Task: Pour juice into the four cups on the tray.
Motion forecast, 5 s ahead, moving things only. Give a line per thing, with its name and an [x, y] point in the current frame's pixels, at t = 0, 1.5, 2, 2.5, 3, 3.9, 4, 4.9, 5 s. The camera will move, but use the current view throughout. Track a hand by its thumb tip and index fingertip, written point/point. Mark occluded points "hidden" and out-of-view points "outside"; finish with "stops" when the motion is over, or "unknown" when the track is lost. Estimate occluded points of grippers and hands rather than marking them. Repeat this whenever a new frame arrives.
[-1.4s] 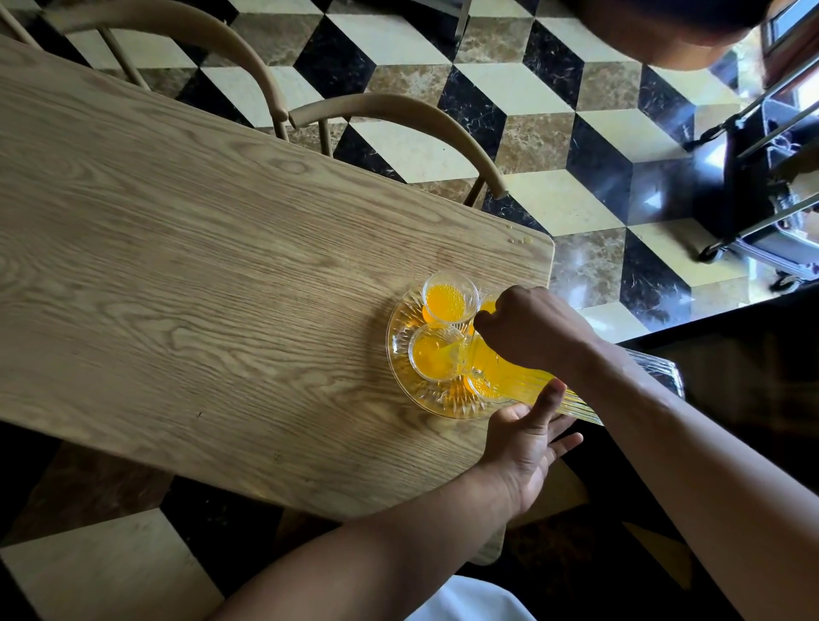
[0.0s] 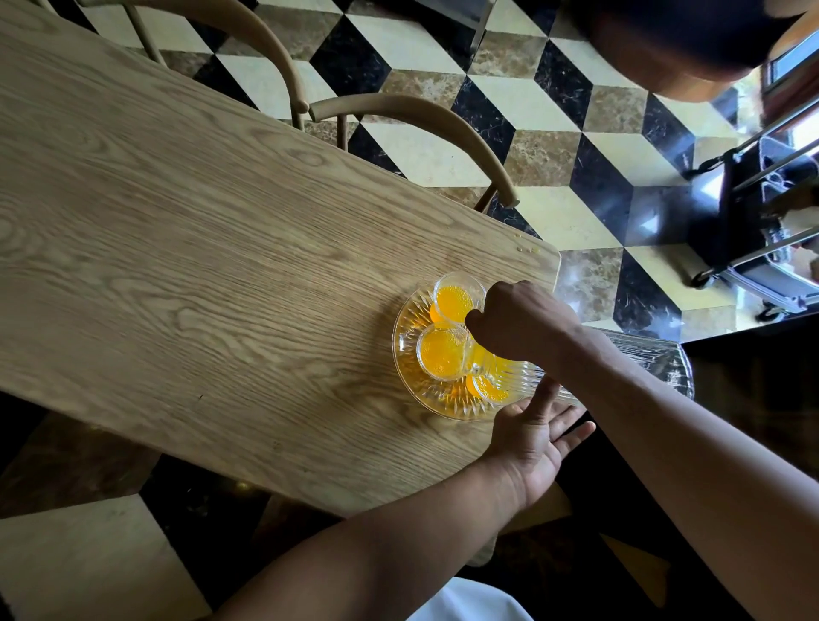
clear ribbed glass pitcher: [569, 361] [541, 429] [516, 509] [369, 485] [307, 280] [323, 242] [320, 238] [318, 245] [314, 247]
left hand: [565, 377]/[564, 398] [609, 450]/[530, 427] [536, 523]/[476, 477] [390, 492]/[342, 457] [307, 345]/[307, 291] [300, 296]/[327, 244] [299, 296]/[326, 244] [287, 290]/[303, 232] [280, 282]/[288, 231]
right hand: [477, 306]/[506, 327] [544, 320]/[553, 372] [571, 452]/[553, 486] [384, 438]/[378, 476] [293, 299]/[315, 335] [288, 286]/[291, 271] [284, 281]/[287, 266] [324, 303]/[345, 287] [356, 314]/[374, 299]

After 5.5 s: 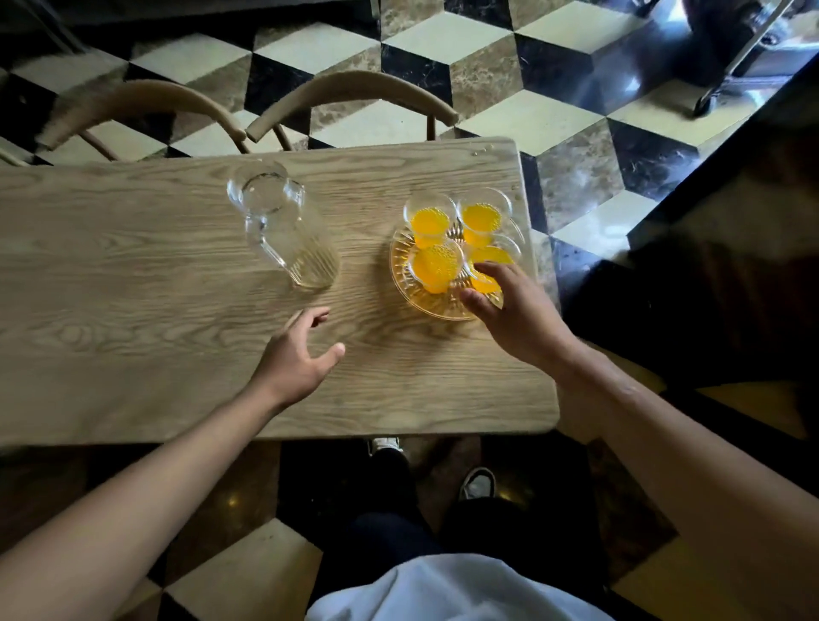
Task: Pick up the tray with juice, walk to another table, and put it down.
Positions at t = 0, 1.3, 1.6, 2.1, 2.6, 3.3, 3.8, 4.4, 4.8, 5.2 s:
round glass tray: [452, 265] [450, 269] [449, 266] [454, 264] [455, 263] [452, 270] [455, 272] [455, 275] [455, 275] [450, 293]
clear glass cup: [430, 220] [426, 218] [427, 215] [428, 215] [426, 218] [425, 227] [426, 229] [425, 231] [425, 229] [418, 245]
clear glass cup: [482, 215] [480, 214] [479, 212] [480, 212] [478, 213] [479, 221] [480, 224] [480, 226] [481, 223] [477, 241]
clear glass cup: [435, 265] [433, 265] [434, 260] [433, 259] [429, 264] [429, 279] [431, 283] [431, 286] [431, 286] [426, 304]
clear glass cup: [491, 261] [489, 261] [489, 259] [487, 259] [483, 262] [487, 274] [490, 278] [488, 281] [492, 280] [488, 301]
left hand: [348, 350]/[335, 318] [415, 284]/[392, 269] [412, 296]/[386, 278] [407, 278]/[392, 262] [368, 268]/[370, 260] [388, 262]/[384, 265] [397, 266]/[393, 262] [388, 273]/[392, 264] [384, 272]/[390, 266] [379, 289]/[384, 285]
right hand: [465, 295]/[477, 267] [464, 300]/[487, 272] [470, 303]/[490, 274] [522, 286]/[530, 265] [530, 252]/[526, 245] [512, 248]/[521, 261] [510, 258]/[517, 266] [515, 262]/[519, 267] [521, 265]/[520, 270] [516, 283]/[519, 286]

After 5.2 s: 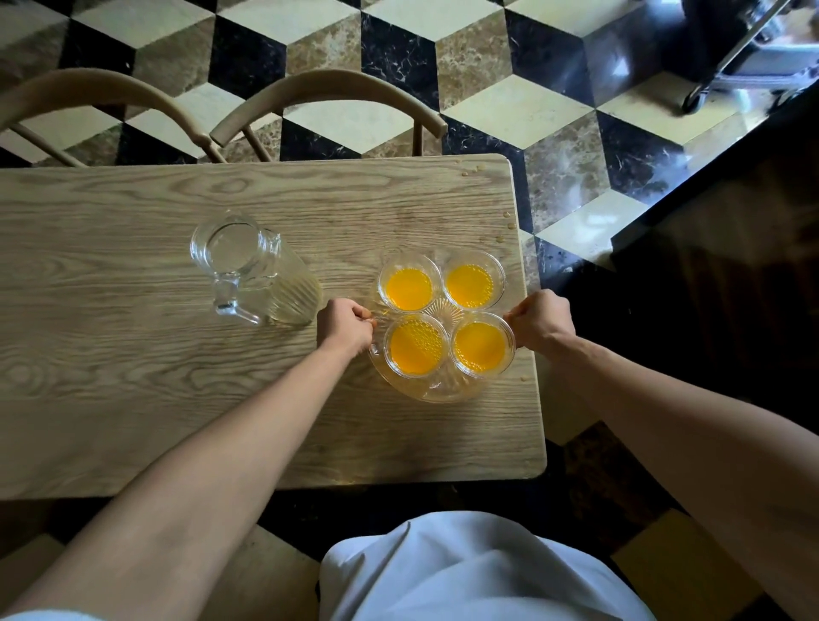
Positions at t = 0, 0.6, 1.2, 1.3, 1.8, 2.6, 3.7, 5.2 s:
round glass tray: [442, 333] [434, 378] [383, 465] [366, 489] [273, 593] outside outside outside
clear glass cup: [408, 283] [389, 344] [318, 451] [298, 483] outside outside outside outside
clear glass cup: [471, 282] [452, 323] [373, 406] [349, 434] [233, 559] outside outside outside
clear glass cup: [416, 344] [414, 400] [374, 489] [358, 515] outside outside outside outside
clear glass cup: [481, 344] [481, 381] [427, 445] [408, 469] [311, 570] outside outside outside
left hand: [366, 327]/[372, 325] [354, 402]/[360, 399] [312, 525]/[318, 518] [293, 559]/[303, 556] outside outside outside outside
right hand: [510, 324]/[513, 327] [502, 359]/[504, 355] [431, 414]/[439, 406] [414, 425]/[419, 426] [310, 509]/[315, 517] outside outside outside

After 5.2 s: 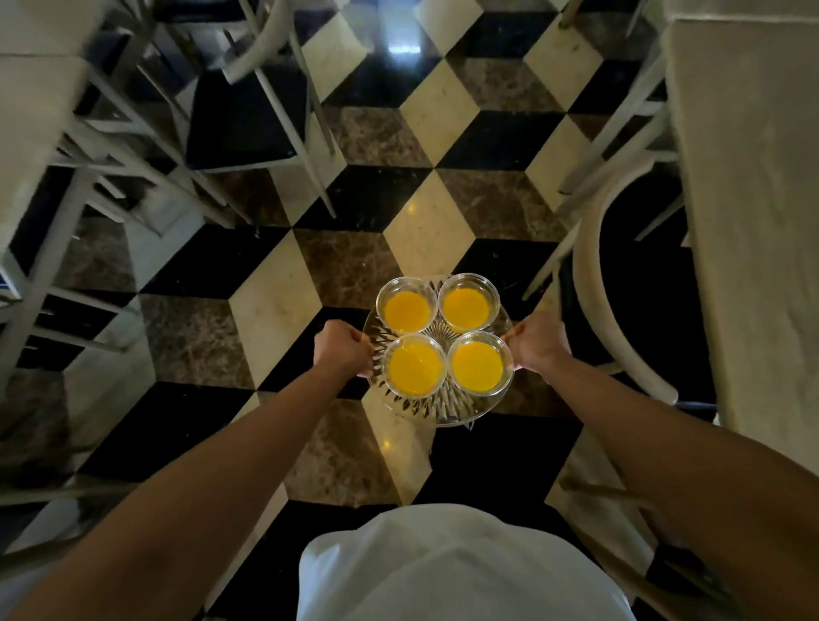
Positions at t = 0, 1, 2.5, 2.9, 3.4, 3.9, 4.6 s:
round glass tray: [439, 352] [450, 148] outside outside outside outside outside
clear glass cup: [407, 307] [427, 111] outside outside outside outside outside
clear glass cup: [467, 305] [478, 110] outside outside outside outside outside
clear glass cup: [415, 368] [428, 158] outside outside outside outside outside
clear glass cup: [479, 365] [480, 158] outside outside outside outside outside
left hand: [361, 348]/[366, 353] [386, 142]/[390, 145] outside outside outside outside outside
right hand: [508, 342]/[510, 349] [504, 148]/[508, 147] outside outside outside outside outside

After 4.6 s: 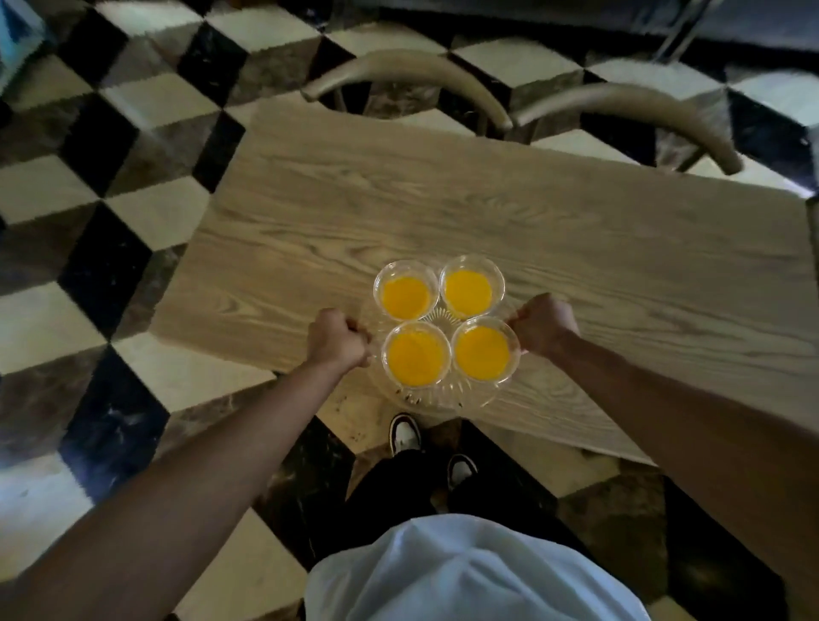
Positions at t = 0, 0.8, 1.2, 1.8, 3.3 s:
round glass tray: [439, 341] [485, 289] [485, 271] stops
clear glass cup: [406, 292] [469, 242] [470, 228] stops
clear glass cup: [471, 288] [526, 253] [524, 241] [521, 242] [519, 247]
clear glass cup: [417, 355] [458, 296] [458, 279] stops
clear glass cup: [484, 351] [520, 310] [516, 295] [512, 294] [509, 298]
left hand: [358, 339]/[368, 338] [413, 260]/[422, 264] [416, 244]/[427, 246] [414, 245]/[423, 249] [423, 251]/[424, 253]
right hand: [515, 332]/[520, 341] [548, 300]/[550, 308] [545, 288]/[545, 295] [547, 287]/[546, 292] [539, 285]/[543, 294]

